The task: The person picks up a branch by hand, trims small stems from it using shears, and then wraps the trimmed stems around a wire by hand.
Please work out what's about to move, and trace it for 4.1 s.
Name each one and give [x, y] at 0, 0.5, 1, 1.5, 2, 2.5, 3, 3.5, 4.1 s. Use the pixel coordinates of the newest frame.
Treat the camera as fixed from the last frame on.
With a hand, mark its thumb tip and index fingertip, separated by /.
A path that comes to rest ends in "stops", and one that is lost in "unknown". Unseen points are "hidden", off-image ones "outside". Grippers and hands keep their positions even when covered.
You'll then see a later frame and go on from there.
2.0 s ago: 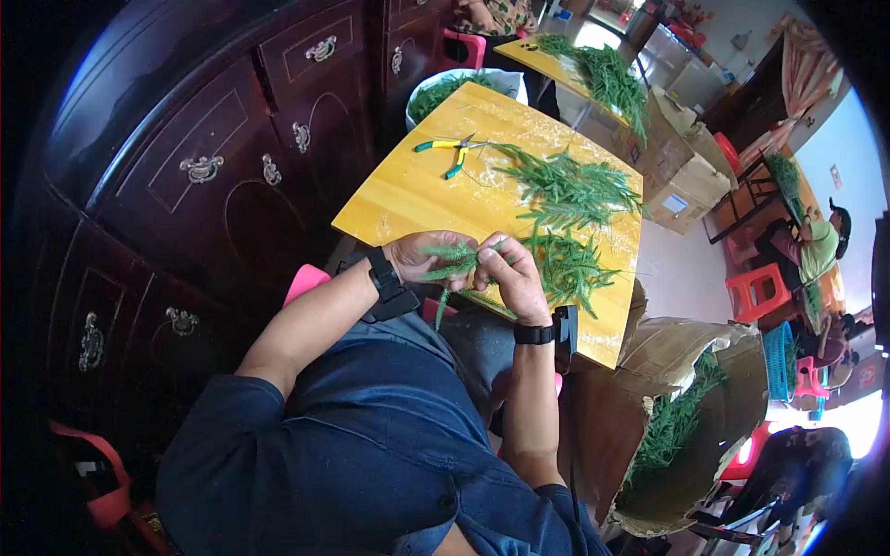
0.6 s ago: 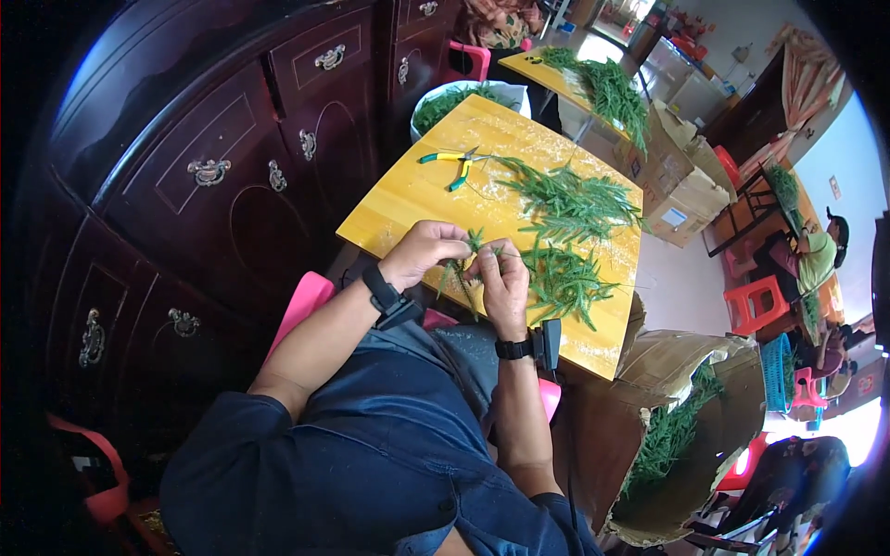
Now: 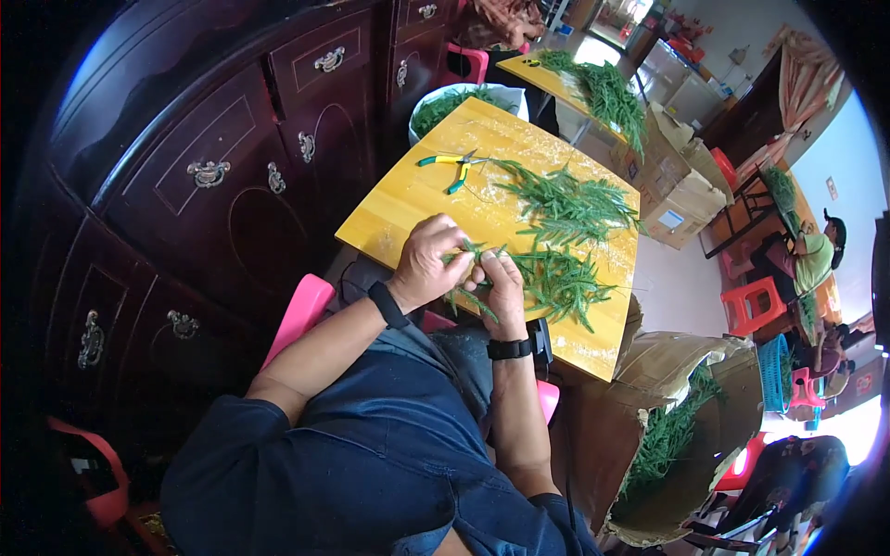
green artificial fern branch: [470, 264] [465, 272] [460, 283] [469, 279] [458, 314] [483, 273] [473, 296] [476, 308] [473, 301]
left hand: [464, 251]/[465, 245] [464, 248]/[471, 270] [469, 266]/[461, 267] [468, 275]/[466, 280] [462, 304]/[447, 307] [449, 233]/[466, 251] [468, 270]/[484, 300] [478, 302]/[480, 300] [475, 273]/[488, 290]
right hand: [488, 252]/[481, 261] [493, 255]/[486, 266] [477, 258]/[475, 270] [490, 262]/[486, 272] [470, 290]/[472, 301] [509, 261]/[504, 267] [500, 274]/[494, 281] [493, 278]/[491, 287] [494, 277]/[497, 280]

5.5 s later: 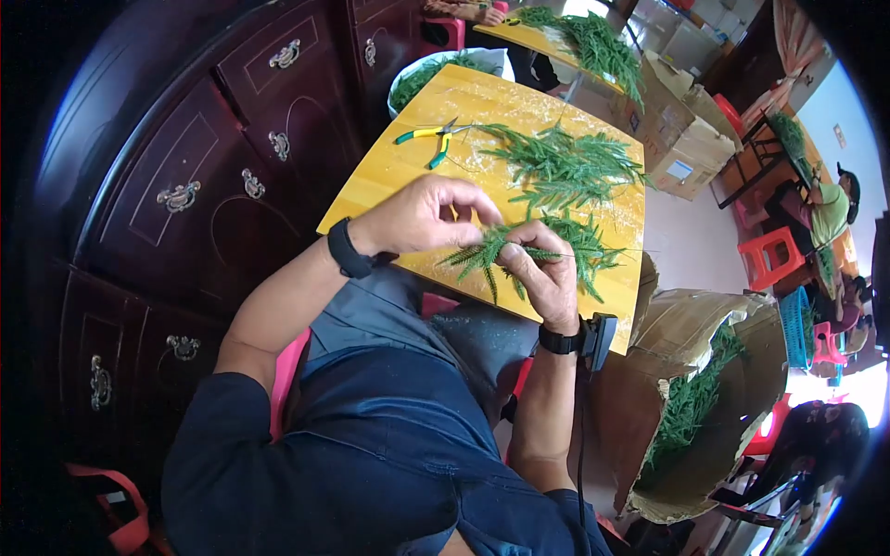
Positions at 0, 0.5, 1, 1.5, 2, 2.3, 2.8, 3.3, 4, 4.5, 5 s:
green artificial fern branch: [489, 252] [514, 238] [529, 230] [532, 230] [525, 227] [522, 226] [527, 229] [506, 241] [495, 237] [518, 230] [519, 223]
yellow and green handled shears: [437, 136] [439, 138] [442, 136] [416, 143] [444, 244] [444, 250] [424, 204] [480, 191] [475, 190] [447, 228] [451, 257]
left hand: [475, 234]/[488, 225] [436, 159]/[427, 128] [434, 157]/[425, 143] [407, 164]/[400, 164] [407, 277]/[452, 257] [410, 286]/[452, 269] [423, 262]/[450, 237] [493, 249]/[495, 204] [488, 243]/[491, 207] [457, 263]/[467, 246] [454, 285]/[462, 270]
right hand: [505, 251]/[507, 253] [534, 239]/[537, 243] [549, 232]/[553, 234] [552, 235]/[558, 235] [538, 239]/[547, 234] [534, 240]/[545, 234] [546, 241]/[557, 238] [514, 250]/[528, 245] [501, 251]/[511, 246] [536, 234]/[545, 231] [531, 237]/[538, 231]

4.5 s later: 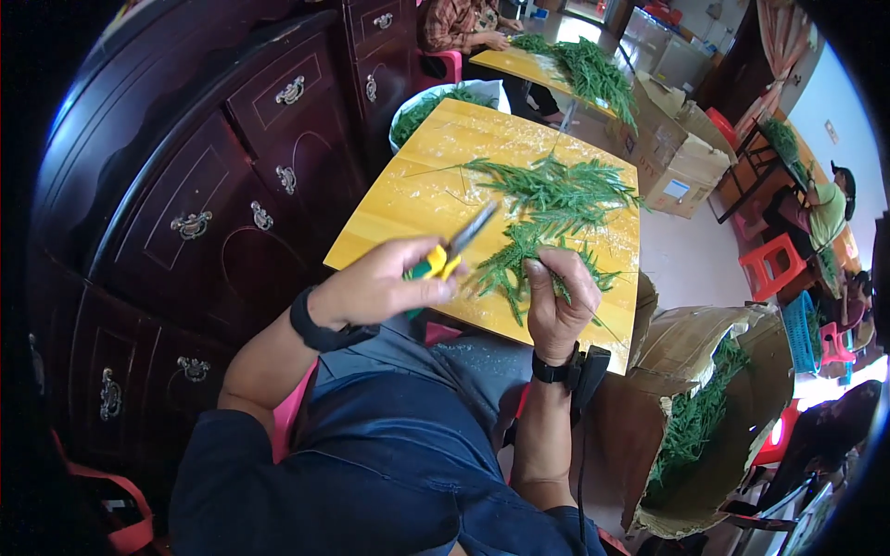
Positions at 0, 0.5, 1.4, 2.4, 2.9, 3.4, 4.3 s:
green artificial fern branch: [512, 259] [513, 252] [508, 253] [487, 253] [484, 266] [487, 267] [483, 276]
yellow and green handled shears: [444, 259] [449, 285] [439, 287] [446, 280] [458, 272] stops
left hand: [454, 290]/[464, 274] [453, 312]/[460, 297] [446, 315]/[459, 297] [459, 308]/[466, 297] [464, 297]/[458, 279] [463, 294]/[470, 268] [456, 286]/[451, 269]
right hand: [529, 261]/[537, 258] [524, 264]/[529, 258] [521, 265]/[527, 258] [492, 271]/[500, 264] [495, 259]/[497, 265] stops

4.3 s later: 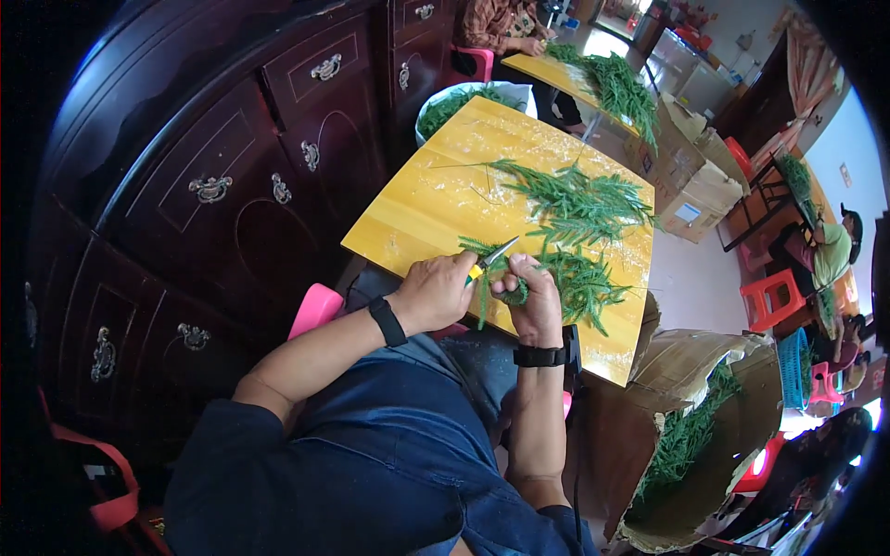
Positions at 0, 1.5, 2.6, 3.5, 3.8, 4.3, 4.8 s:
yellow and green handled shears: [477, 271] [422, 235] stops
left hand: [472, 282]/[469, 265] [489, 264]/[491, 264] [487, 244]/[487, 247] [490, 241]/[491, 242] [494, 244]/[495, 246] [496, 245]/[497, 248] [495, 258]/[495, 261]
right hand: [516, 255]/[510, 267] [504, 264]/[505, 259] [507, 258]/[506, 248] [506, 259]/[512, 244] [510, 257]/[518, 238] [515, 260]/[516, 243] [509, 267]/[519, 253]

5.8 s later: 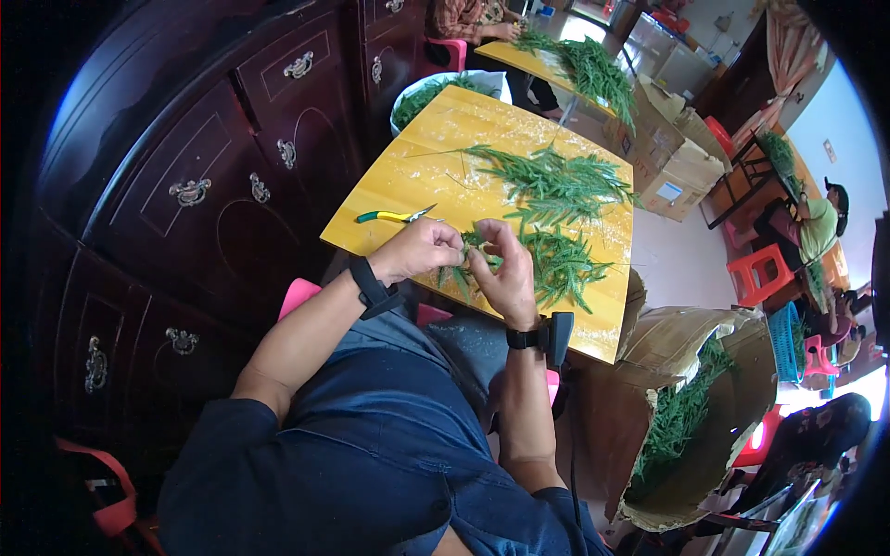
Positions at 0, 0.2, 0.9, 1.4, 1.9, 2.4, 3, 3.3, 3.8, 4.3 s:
green artificial fern branch: [466, 259] [471, 262] [462, 263] [480, 273] [490, 267] [510, 265] [519, 250] [539, 256] [516, 252] [516, 252]
left hand: [461, 259]/[460, 261] [464, 261]/[469, 262] [459, 262]/[458, 266] [463, 267]/[465, 269] [479, 262]/[484, 268] [497, 259]/[497, 272] [501, 234]/[505, 247] [530, 224]/[533, 235] [528, 219]/[518, 225] [460, 148]/[458, 143]
right hand: [476, 250]/[484, 226] [478, 251]/[481, 229] [475, 248]/[475, 237] [500, 233]/[481, 239] [505, 236]/[496, 244] [534, 244]/[528, 249] [582, 246]/[582, 250] [603, 246]/[599, 252] [537, 263]/[537, 265] [402, 322]/[407, 321]

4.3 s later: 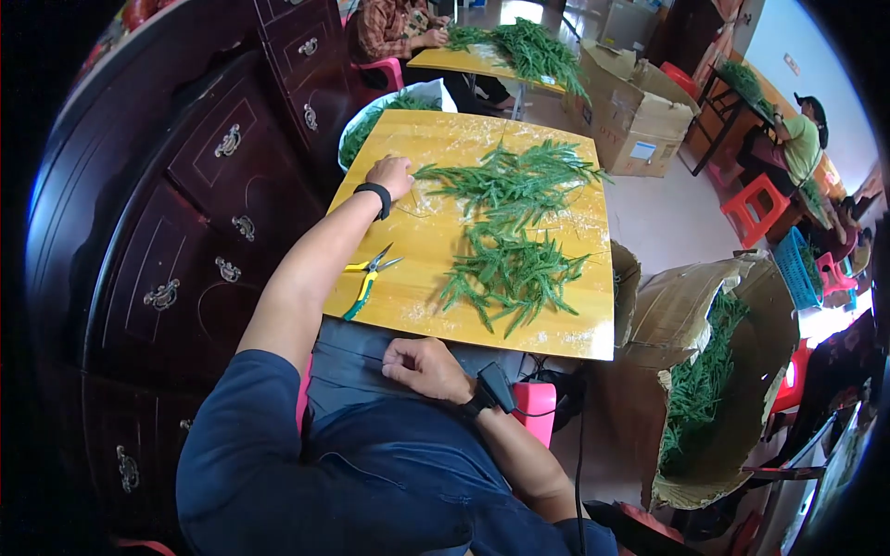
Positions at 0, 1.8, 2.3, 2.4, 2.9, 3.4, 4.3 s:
green artificial fern branch: [456, 178] [434, 282] [435, 297] [432, 300] [425, 303] [420, 314] [419, 312]
left hand: [409, 174]/[406, 169] [385, 278]/[397, 278] [387, 281]/[396, 279] [385, 273]/[393, 270] [414, 273]/[420, 276] [422, 287]/[433, 289] [423, 291]/[435, 290]
right hand: [386, 369]/[391, 367] [485, 266]/[479, 265] [482, 266]/[479, 265] [470, 273]/[466, 272] [446, 286]/[438, 293] [445, 291]/[433, 310] [445, 289]/[442, 288]

